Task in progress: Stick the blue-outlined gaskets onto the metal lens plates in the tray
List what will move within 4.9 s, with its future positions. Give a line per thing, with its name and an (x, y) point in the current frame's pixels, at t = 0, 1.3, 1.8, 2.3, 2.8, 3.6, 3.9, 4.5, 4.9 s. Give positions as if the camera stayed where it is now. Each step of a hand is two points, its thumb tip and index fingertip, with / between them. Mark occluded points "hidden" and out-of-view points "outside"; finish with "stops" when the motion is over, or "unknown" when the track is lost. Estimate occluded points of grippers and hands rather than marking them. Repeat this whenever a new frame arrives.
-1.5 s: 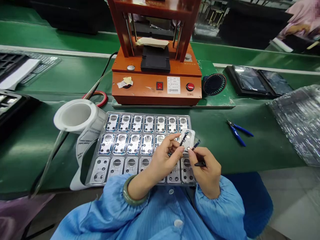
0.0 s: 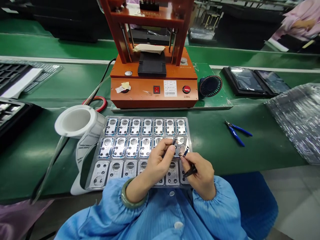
silver metal lens plate: (181, 146) (173, 152) (172, 153) (173, 153) (174, 154) (173, 153) (173, 153) (177, 156) (181, 160)
blue-outlined gasket: (181, 147) (173, 152) (173, 152) (174, 152) (175, 154) (174, 153) (174, 153) (178, 156) (181, 160)
black tweezers: (190, 171) (187, 175) (186, 177) (186, 176) (189, 181) (191, 176) (187, 171) (191, 167) (198, 166)
left hand: (174, 147)/(176, 146) (168, 146)/(171, 140) (167, 146)/(171, 142) (167, 147)/(171, 142) (169, 147)/(172, 143) (168, 146)/(171, 143) (167, 145)/(170, 141) (172, 148)/(174, 145) (176, 153)/(180, 150)
right hand: (184, 159)/(182, 160) (179, 164)/(177, 164) (179, 165)/(176, 166) (178, 165)/(177, 166) (181, 168)/(178, 165) (184, 164)/(183, 157) (177, 163)/(178, 167) (181, 160)/(182, 167) (186, 158)/(185, 166)

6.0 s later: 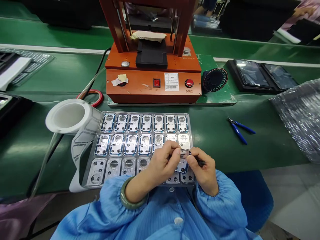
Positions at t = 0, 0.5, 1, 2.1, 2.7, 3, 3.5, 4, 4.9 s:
silver metal lens plate: (182, 161) (180, 156) (174, 146) (172, 145) stops
blue-outlined gasket: (182, 161) (180, 156) (174, 146) stops
black tweezers: (201, 162) (190, 164) (191, 165) (199, 159) (193, 163) (186, 182) (126, 226) (61, 137) (69, 129)
left hand: (179, 151)/(180, 153) (174, 152)/(178, 157) (169, 138)/(171, 136) (170, 138)/(174, 139) (165, 154)/(170, 146) (130, 203)/(126, 196) (89, 179)/(48, 178) (81, 190)/(54, 182) (71, 200)/(49, 191)
right hand: (186, 156)/(187, 164) (179, 158)/(183, 166) (181, 161)/(182, 163) (190, 150)/(191, 145) (185, 158)/(186, 157) (176, 175)/(176, 171) (128, 200)/(121, 208) (63, 136)/(70, 132) (72, 133)/(80, 128)

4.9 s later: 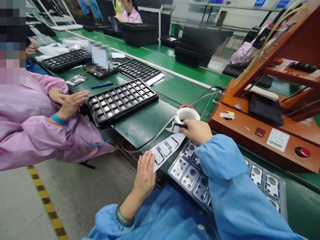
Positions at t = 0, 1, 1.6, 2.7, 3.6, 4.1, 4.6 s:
blue-outlined gasket: hidden hidden hidden hidden (175, 125) (170, 124) (181, 143)
black tweezers: (181, 125) (190, 128) (189, 129) (190, 129) (190, 129) (189, 129) (210, 134)
left hand: (152, 168)/(155, 155) (180, 130)/(175, 126) (180, 129)/(176, 126) (172, 128)/(173, 127) (172, 127)/(174, 129) (165, 125)/(166, 125) (174, 151)/(177, 143)
right hand: (183, 129)/(184, 128) (187, 129)/(185, 126) (186, 130)/(185, 127) (187, 130)/(185, 127) (187, 130)/(185, 127) (187, 130)/(185, 128) (203, 135)/(201, 128)

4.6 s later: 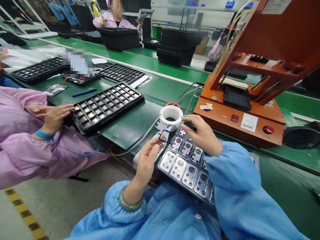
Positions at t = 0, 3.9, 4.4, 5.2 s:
blue-outlined gasket: (163, 137) (289, 192) stops
black tweezers: (189, 125) (313, 224) (313, 225) (315, 228)
left hand: (157, 146)/(160, 138) (190, 166)/(200, 167) (218, 185)/(219, 185) (233, 211)/(224, 211)
right hand: (183, 127)/(181, 121) (286, 200)/(280, 197) (284, 200)/(281, 198) (286, 202)/(282, 199)

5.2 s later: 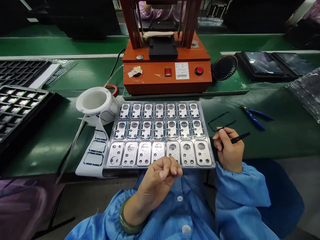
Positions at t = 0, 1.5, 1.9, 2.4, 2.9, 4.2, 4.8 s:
blue-outlined gasket: (222, 121) (223, 122) (226, 123) (216, 146) (212, 152) (205, 150) (204, 150)
black tweezers: (239, 138) (240, 139) (244, 141) (245, 158) (240, 163) (224, 157) (224, 158)
left hand: (168, 173)/(166, 177) (196, 197)/(192, 193) (192, 182)/(185, 193) (203, 152)/(202, 151) (203, 155)/(201, 162) stops
right hand: (220, 130)/(219, 130) (221, 131)/(219, 131) (225, 133)/(222, 132) (222, 152)/(219, 156) (218, 157)/(220, 163) (208, 155)/(210, 162) (207, 154)/(210, 162)

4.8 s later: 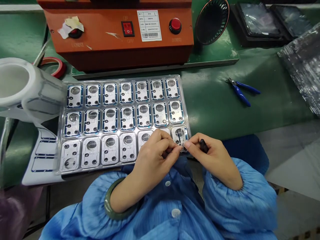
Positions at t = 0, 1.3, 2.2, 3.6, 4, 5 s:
blue-outlined gasket: (182, 139) (182, 140) (183, 140) (182, 144) (179, 136) (173, 139)
black tweezers: (203, 145) (203, 150) (201, 151) (204, 158) (198, 154) (190, 158)
left hand: (178, 147)/(179, 152) (176, 148)/(177, 150) (177, 150)/(177, 150) (167, 149)/(168, 133) (170, 149)/(166, 131) (163, 145)/(165, 134)
right hand: (184, 143)/(188, 151) (188, 149)/(189, 151) (188, 151)/(191, 155) (187, 149)/(187, 151) (184, 145)/(183, 148) (178, 149)/(176, 151)

